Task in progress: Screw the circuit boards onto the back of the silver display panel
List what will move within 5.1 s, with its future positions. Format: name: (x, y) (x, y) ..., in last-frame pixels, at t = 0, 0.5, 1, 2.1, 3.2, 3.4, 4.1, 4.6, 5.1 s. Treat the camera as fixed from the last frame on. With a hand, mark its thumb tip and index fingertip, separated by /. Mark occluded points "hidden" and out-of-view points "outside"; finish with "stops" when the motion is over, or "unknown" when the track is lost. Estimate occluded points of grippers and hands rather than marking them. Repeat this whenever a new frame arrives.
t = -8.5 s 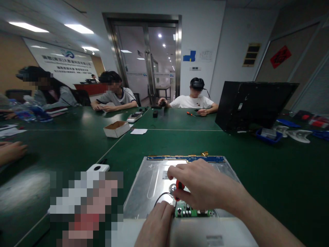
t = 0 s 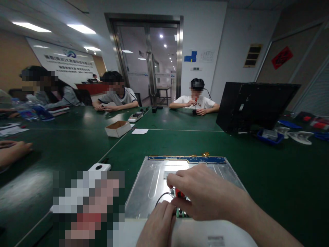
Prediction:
right hand: (176, 202)/(175, 194) (181, 207)/(172, 196) (177, 204)/(174, 195) (176, 202)/(175, 194) (181, 206)/(173, 194) (175, 203)/(173, 191) (177, 198)/(174, 191) (168, 204)/(180, 192) (177, 205)/(171, 194)

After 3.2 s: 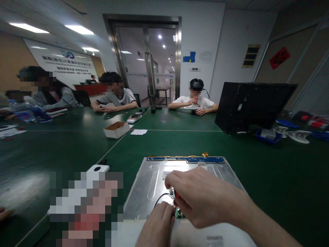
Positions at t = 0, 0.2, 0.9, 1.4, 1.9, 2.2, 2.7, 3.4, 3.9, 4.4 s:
right hand: (180, 207)/(172, 195) (173, 204)/(172, 191) (176, 198)/(172, 191) (166, 205)/(179, 193) (175, 205)/(170, 195) (167, 211)/(179, 198) (176, 206)/(176, 200) (180, 209)/(174, 200) (177, 198)/(176, 195) (169, 202)/(180, 195)

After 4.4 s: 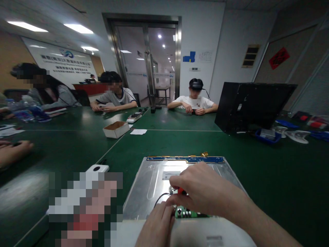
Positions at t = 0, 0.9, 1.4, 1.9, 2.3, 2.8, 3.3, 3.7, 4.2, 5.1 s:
red-handled screwdriver: (180, 192) (176, 201) (177, 203) (179, 198) (179, 198) (180, 195) (177, 198) (179, 193) (179, 197) (181, 191)
left hand: (177, 221)/(176, 206) (169, 221)/(179, 213) (178, 217)/(176, 205) unknown
right hand: (169, 202)/(179, 195) (174, 211)/(169, 210) (172, 217)/(165, 201) (177, 202)/(171, 196) (172, 209)/(171, 195) (173, 196)/(176, 195) (179, 207)/(169, 197) (167, 196)/(180, 196) (179, 202)/(172, 194) (170, 198)/(177, 190)

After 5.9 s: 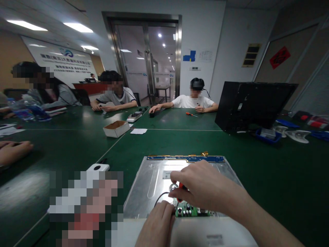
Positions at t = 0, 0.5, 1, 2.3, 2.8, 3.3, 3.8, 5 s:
left hand: (171, 215)/(177, 215) (170, 217)/(178, 214) (170, 217)/(177, 216) (176, 217)/(174, 204) (167, 213)/(174, 213) (173, 211)/(174, 208) (170, 211)/(176, 208) (177, 218)/(176, 204)
right hand: (171, 194)/(178, 188) (179, 203)/(172, 189) (180, 198)/(171, 188) (171, 197)/(176, 191) (172, 199)/(176, 191) (170, 201)/(175, 192) (170, 205)/(171, 193) (178, 197)/(175, 194)

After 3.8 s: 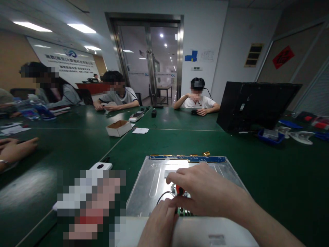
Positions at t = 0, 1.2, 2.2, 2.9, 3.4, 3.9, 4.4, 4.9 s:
left hand: (172, 210)/(178, 207) (179, 216)/(178, 203) unknown
right hand: (172, 203)/(173, 192) (180, 196)/(177, 193) (175, 200)/(174, 191) (181, 199)/(176, 194) (178, 198)/(176, 194) (179, 198)/(177, 195) (178, 198)/(179, 194) (180, 196)/(179, 193)

